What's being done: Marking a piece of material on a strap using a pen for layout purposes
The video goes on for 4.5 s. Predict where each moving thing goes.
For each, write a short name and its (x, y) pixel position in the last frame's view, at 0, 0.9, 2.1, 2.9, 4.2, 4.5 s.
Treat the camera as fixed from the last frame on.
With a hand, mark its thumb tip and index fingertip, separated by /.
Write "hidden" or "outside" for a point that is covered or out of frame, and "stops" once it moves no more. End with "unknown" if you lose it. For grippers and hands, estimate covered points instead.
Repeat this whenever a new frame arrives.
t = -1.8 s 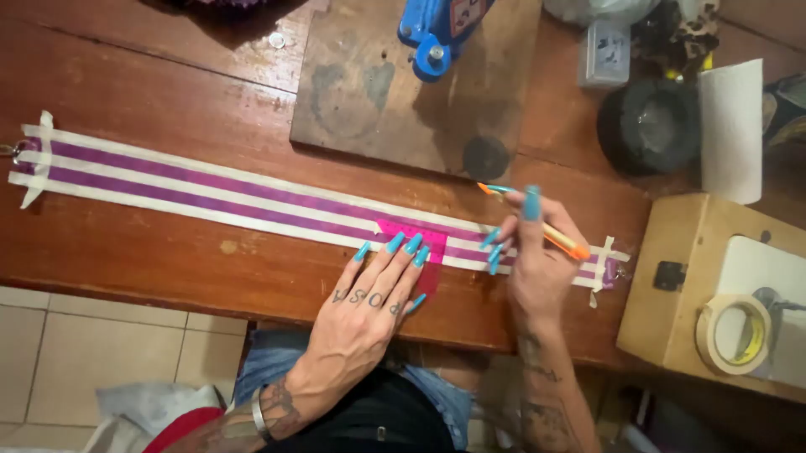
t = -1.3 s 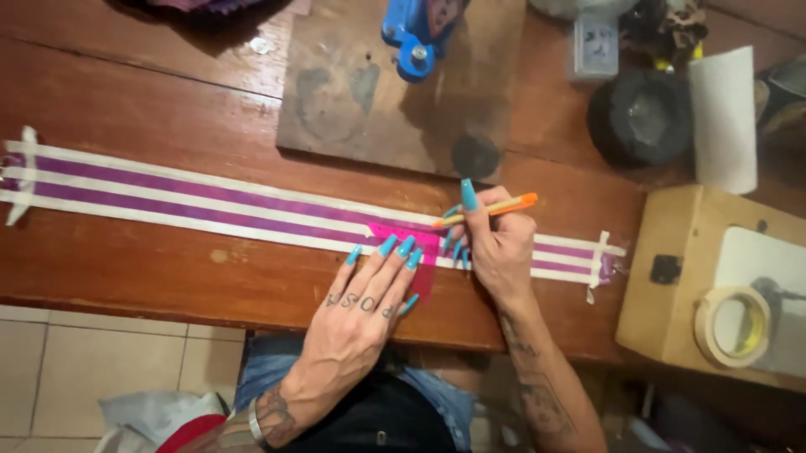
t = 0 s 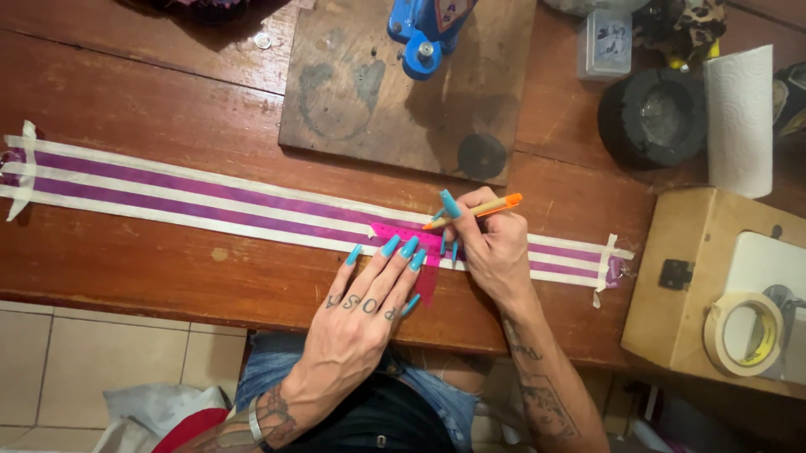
orange and tan pen: (472, 213) (472, 211) (448, 191) (447, 191) (430, 191) (428, 191)
left hand: (411, 303)/(415, 266) (415, 301)/(418, 265) (405, 301)/(414, 263) (405, 299)/(416, 263) (386, 300)/(410, 261) (395, 299)/(411, 262)
right hand: (452, 204)/(447, 226) (451, 202)/(445, 227) (426, 185)/(433, 218) (425, 185)/(431, 213) (409, 184)/(411, 205) (406, 185)/(403, 207)

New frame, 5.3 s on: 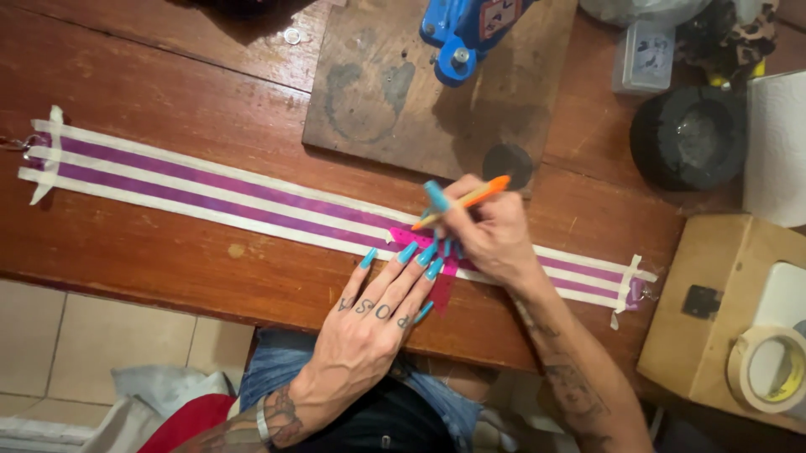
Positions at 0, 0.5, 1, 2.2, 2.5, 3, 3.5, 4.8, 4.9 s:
orange and tan pen: (461, 204) (561, 263) (565, 258) (420, 301) stops
pink transparent set square ruler: (431, 260) (407, 261) (374, 250) stops
left hand: (413, 311)/(432, 276) (404, 308)/(405, 275) (361, 302)/(371, 265) (370, 300)/(377, 262) (370, 299)/(377, 263) (367, 303)/(375, 264) stops
right hand: (436, 197)/(432, 217) (559, 261)/(544, 246) (557, 255)/(549, 235) (392, 309)/(397, 273) (389, 308)/(397, 274) (383, 313)/(395, 275) stops

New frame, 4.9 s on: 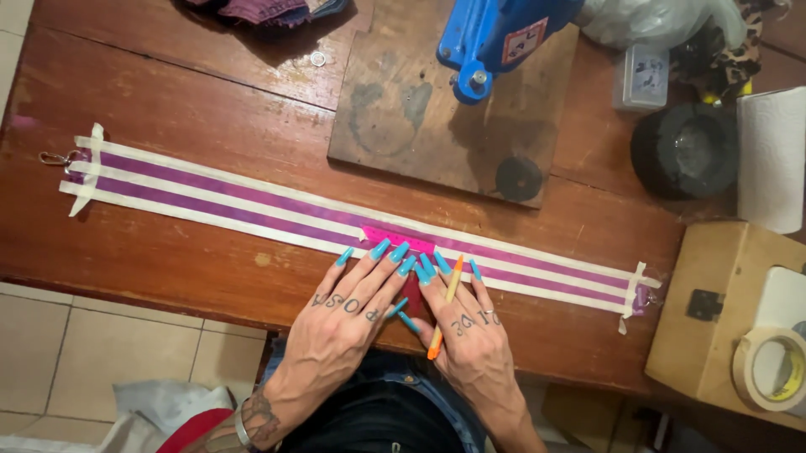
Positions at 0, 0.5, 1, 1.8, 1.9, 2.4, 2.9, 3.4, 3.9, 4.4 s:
orange and tan pen: (446, 307) (447, 307) (446, 307) (537, 284) (544, 264) (466, 212) (459, 213) (458, 214) (460, 214) (496, 200)
right hand: (412, 317)/(424, 282) (408, 318)/(425, 281) (411, 318)/(425, 281) (545, 301)/(544, 243) (557, 253)/(521, 242) (451, 193)/(446, 218) (444, 198)/(442, 229) (442, 200)/(441, 231) (441, 201)/(440, 240) (485, 183)/(487, 200)

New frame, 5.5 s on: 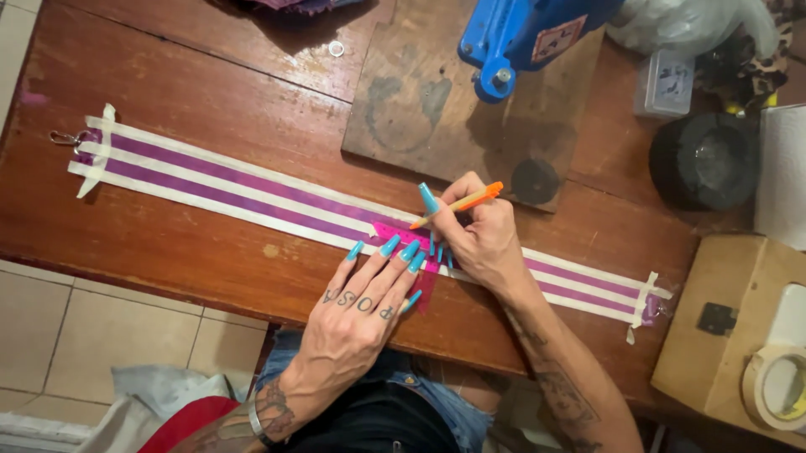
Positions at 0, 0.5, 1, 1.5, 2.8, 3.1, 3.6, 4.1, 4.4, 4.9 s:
orange and tan pen: (457, 206) (457, 207) (489, 195) (441, 199) (467, 196) (538, 260) (531, 305) (485, 321) (433, 330) (424, 319)
pink transparent set square ruler: (414, 258) (413, 257) (412, 258) (407, 261) (409, 258) (388, 254) (381, 255) (372, 254) (389, 259) (388, 252)
purple strap with masking tape stripes: (380, 233) (380, 233) (380, 233) (380, 233) (380, 233) (380, 233) (413, 247) (412, 251) (408, 248) (399, 241)
left hand: (404, 303)/(417, 271) (406, 301)/(416, 270) (407, 303)/(414, 272) (405, 302)/(412, 270) (408, 302)/(415, 270) (382, 302)/(388, 267) (378, 307)/(383, 272) (365, 300)/(372, 266) (384, 306)/(388, 272) (384, 301)/(388, 266)
right hand: (431, 200)/(441, 224) (428, 197)/(438, 225) (466, 173)/(478, 196) (413, 191)/(429, 214) (438, 183)/(454, 198) (518, 255)/(507, 245) (502, 314)/(509, 272) (444, 330)/(470, 280) (402, 332)/(407, 296) (394, 328)/(401, 289)

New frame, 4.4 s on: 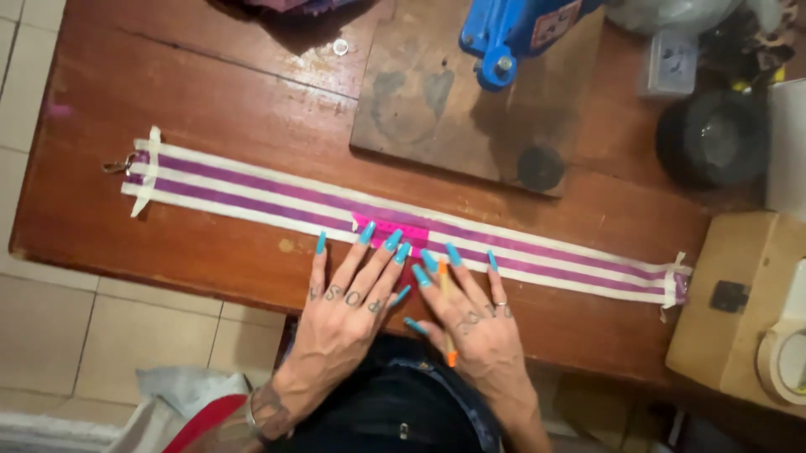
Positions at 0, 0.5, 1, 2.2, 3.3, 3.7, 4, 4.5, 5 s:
orange and tan pen: (447, 313) (438, 303) (438, 303) (440, 300) (439, 301) (439, 300) (440, 303) (441, 302) (490, 212)
right hand: (418, 317)/(421, 282) (410, 314)/(414, 275) (410, 313)/(416, 275) (412, 313)/(418, 273) (409, 311)/(417, 274) (409, 312)/(415, 273) (409, 316)/(417, 275) (408, 317)/(416, 275) (465, 200)/(463, 201)

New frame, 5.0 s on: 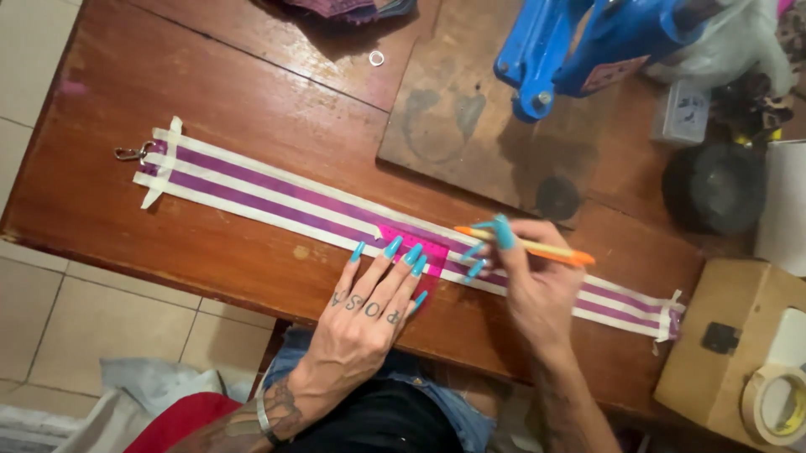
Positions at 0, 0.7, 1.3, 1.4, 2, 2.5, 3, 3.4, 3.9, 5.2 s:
orange and tan pen: (524, 245) (480, 225) (481, 224) (479, 224) (500, 209) (467, 215) (465, 215) (465, 215) (453, 208) (540, 242)
right hand: (501, 231)/(496, 231) (460, 210)/(456, 233) (459, 209)/(456, 234) (458, 211)/(455, 231) (476, 190)/(476, 210) (445, 205)/(444, 227) (442, 203)/(439, 232) (440, 205)/(439, 229) (429, 198)/(430, 220) (520, 226)/(494, 213)

